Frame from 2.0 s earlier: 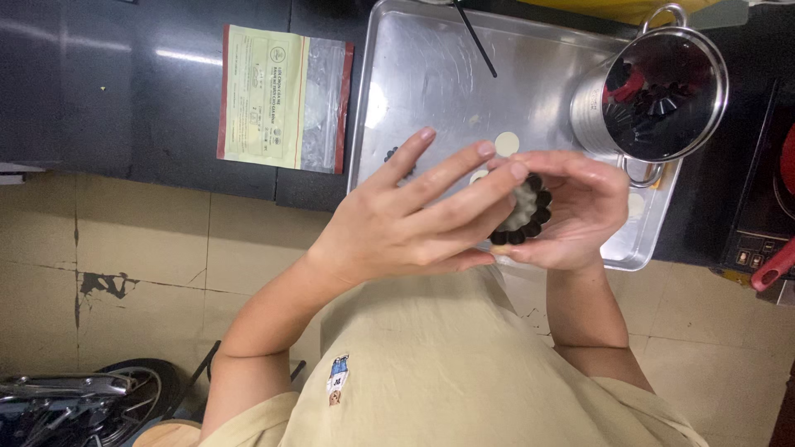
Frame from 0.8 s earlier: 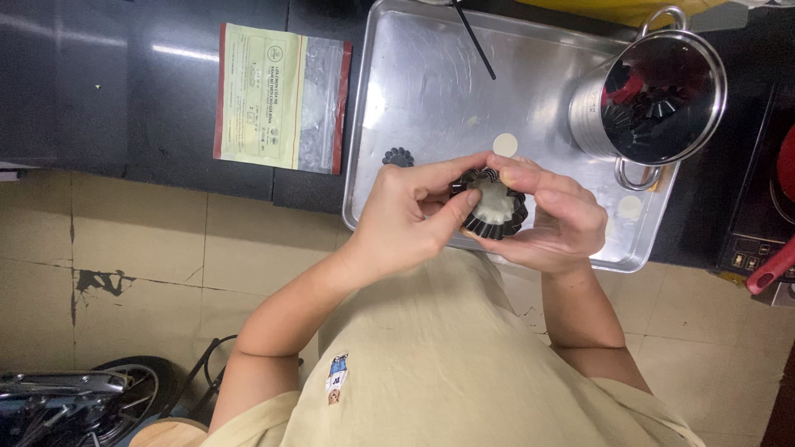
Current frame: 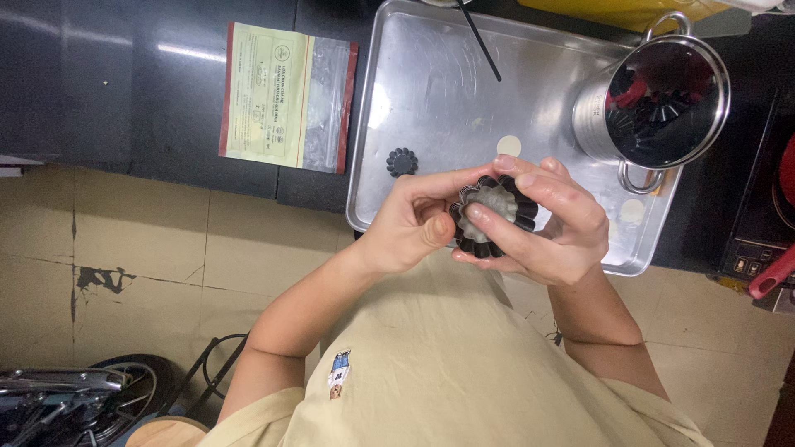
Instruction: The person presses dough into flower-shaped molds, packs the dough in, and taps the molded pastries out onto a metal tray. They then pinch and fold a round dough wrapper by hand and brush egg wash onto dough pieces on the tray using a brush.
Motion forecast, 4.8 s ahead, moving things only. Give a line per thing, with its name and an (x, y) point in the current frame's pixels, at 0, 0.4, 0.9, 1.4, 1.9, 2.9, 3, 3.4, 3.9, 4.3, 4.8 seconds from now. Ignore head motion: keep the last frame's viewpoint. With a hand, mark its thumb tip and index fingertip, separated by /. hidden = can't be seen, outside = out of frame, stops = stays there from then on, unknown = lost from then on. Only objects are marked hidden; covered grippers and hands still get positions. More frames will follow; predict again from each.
black fluted mold stack with dough: (492, 216) (494, 220) (491, 219) (477, 206) (481, 219) (471, 217) (471, 215) (470, 204) (464, 196) (462, 185) (476, 158)
left hand: (439, 229)/(494, 170) (446, 234)/(495, 174) (453, 230)/(489, 178) (444, 222)/(477, 167) (466, 258)/(483, 176) (436, 238)/(471, 180) (439, 246)/(470, 179) (464, 260)/(459, 172) (466, 252)/(449, 174) (452, 239)/(446, 155) (441, 163)/(464, 134)
right hand: (449, 242)/(479, 208) (450, 241)/(482, 212) (458, 246)/(492, 209) (460, 239)/(490, 188) (464, 270)/(495, 200) (521, 316)/(526, 219) (512, 324)/(499, 218) (450, 293)/(481, 207) (473, 288)/(493, 198) (462, 280)/(484, 197) (449, 197)/(487, 121)

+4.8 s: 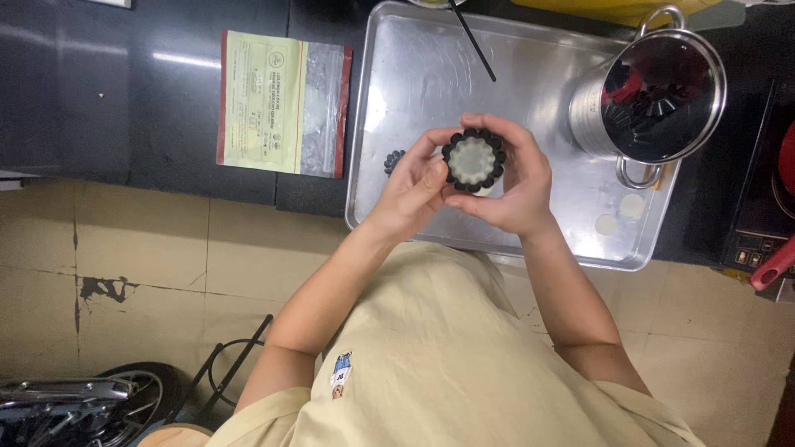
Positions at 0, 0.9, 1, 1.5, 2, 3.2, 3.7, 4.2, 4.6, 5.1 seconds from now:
black fluted mold stack with dough: (473, 159) (459, 130) (457, 130) (474, 171) (533, 208) (465, 93) stops
black fluted mold stack with dough: (395, 163) (407, 165) (409, 167) (431, 178) (434, 196) (412, 83) stops
black-handled brush: (471, 37) (471, 37) (471, 37) (471, 37) (471, 37) (471, 37) (471, 37) outside (531, 41) (506, 163)
round dough wrapper: hidden (479, 184) (479, 184) (479, 184) (479, 184) (479, 184) (472, 184) (464, 183) (410, 155) (414, 151)
left hand: (438, 166)/(460, 136) (400, 182)/(412, 147) (403, 188)/(406, 155) (422, 196)/(443, 169) (393, 195)/(455, 175) (413, 105)/(412, 60) (448, 196)/(448, 179) (453, 192)/(458, 183) (400, 154)/(397, 152) (399, 149)/(395, 146)
right hand: (448, 199)/(483, 122) (443, 138)/(448, 113) (452, 126)/(452, 113) (467, 210)/(467, 152) (545, 260)/(533, 166) (443, 124)/(469, 65) (591, 123)/(590, 104) (444, 31)/(441, 19) (529, 59)/(518, 60) (521, 171)/(516, 169)

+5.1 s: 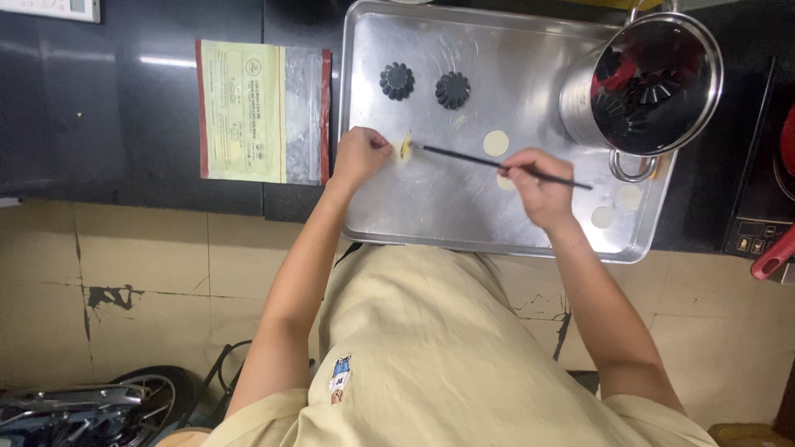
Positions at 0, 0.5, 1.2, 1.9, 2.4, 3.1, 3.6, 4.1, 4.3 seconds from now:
black-handled brush: (494, 164) (494, 177) (519, 170) (494, 178) (528, 103) (501, 8) (559, 194) (549, 190) (575, 196)
round dough wrapper: (404, 150) (403, 153) (411, 163) (412, 165) (411, 163) (409, 164) (394, 160) stops
left hand: (390, 147)/(385, 145) (389, 146)/(386, 145) (385, 173)/(388, 168) (397, 163)/(388, 159) (397, 163)/(388, 160) (397, 153)/(393, 151) (467, 137)/(456, 135) stops
right hand: (514, 166)/(508, 164) (506, 179)/(501, 176) (543, 174)/(532, 169) (513, 183)/(507, 180) (554, 111)/(548, 112) (512, 8)/(505, 5) (568, 207)/(564, 201) (561, 204)/(555, 198) (586, 205)/(578, 200)

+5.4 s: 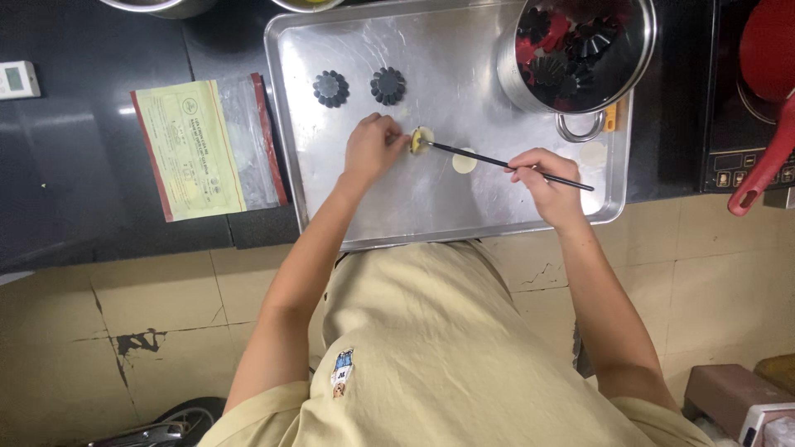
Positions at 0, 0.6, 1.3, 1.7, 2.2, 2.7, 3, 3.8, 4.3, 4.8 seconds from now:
black-handled brush: (502, 164) (524, 165) (354, 7) outside stops
round dough wrapper: hidden hidden hidden hidden hidden (372, 167) (373, 165) (362, 170) (399, 178) (393, 165)
red and black fluted mold: hidden hidden hidden hidden hidden (398, 149) (398, 147) (396, 188) (385, 166) (385, 166)
left hand: (406, 140)/(396, 137) (411, 139)/(399, 132) (412, 150)/(408, 142) (404, 151)/(400, 142) (386, 147)/(381, 134) (366, 163)/(358, 160) (371, 156)/(362, 150) (354, 163)/(356, 165) (398, 167)/(398, 165) (390, 157)/(385, 159)
right hand: (523, 170)/(514, 167) (534, 166)/(525, 164) (362, 5)/outside (531, 33)/(529, 18) (581, 20)/(593, 22) (408, 138)/(416, 139) (408, 136)/(418, 133) (408, 190)/(406, 189) (395, 167)/(390, 171) (391, 153)/(397, 156)

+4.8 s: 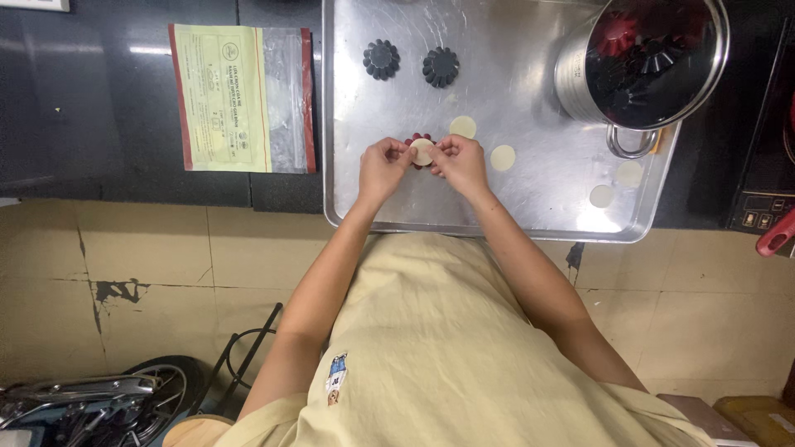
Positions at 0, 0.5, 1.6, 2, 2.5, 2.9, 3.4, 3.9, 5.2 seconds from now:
red and black fluted mold: hidden hidden hidden hidden hidden hidden (662, 20) (570, 128) (442, 200)
right hand: (421, 139)/(426, 143) (415, 143)/(424, 142) (423, 144)/(428, 146) (588, 32)/(625, 4) unknown

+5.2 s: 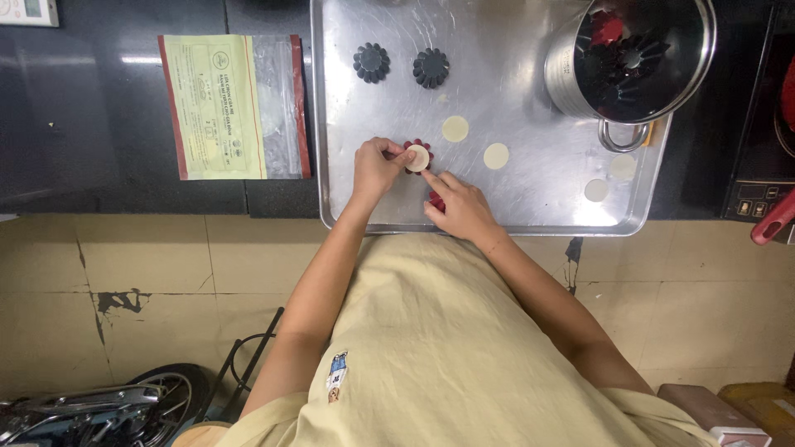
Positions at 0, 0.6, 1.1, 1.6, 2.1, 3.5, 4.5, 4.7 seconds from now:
red and black fluted mold: (439, 200) (439, 197) (442, 179) (442, 177) (441, 177) (458, 173) (446, 173) (446, 173)
left hand: (418, 147)/(407, 149) (417, 140)/(412, 133) (410, 144)/(407, 144) (415, 144)/(410, 144) (415, 144)/(410, 144) (412, 162)/(407, 152) (423, 170)/(414, 140) (424, 168)/(414, 139)
right hand: (423, 205)/(419, 164) (423, 202)/(423, 163) (420, 142)/(422, 149) (421, 141)/(425, 140) (423, 145)/(424, 150) (436, 148)/(439, 146) (425, 143)/(425, 145) (426, 143)/(426, 145)

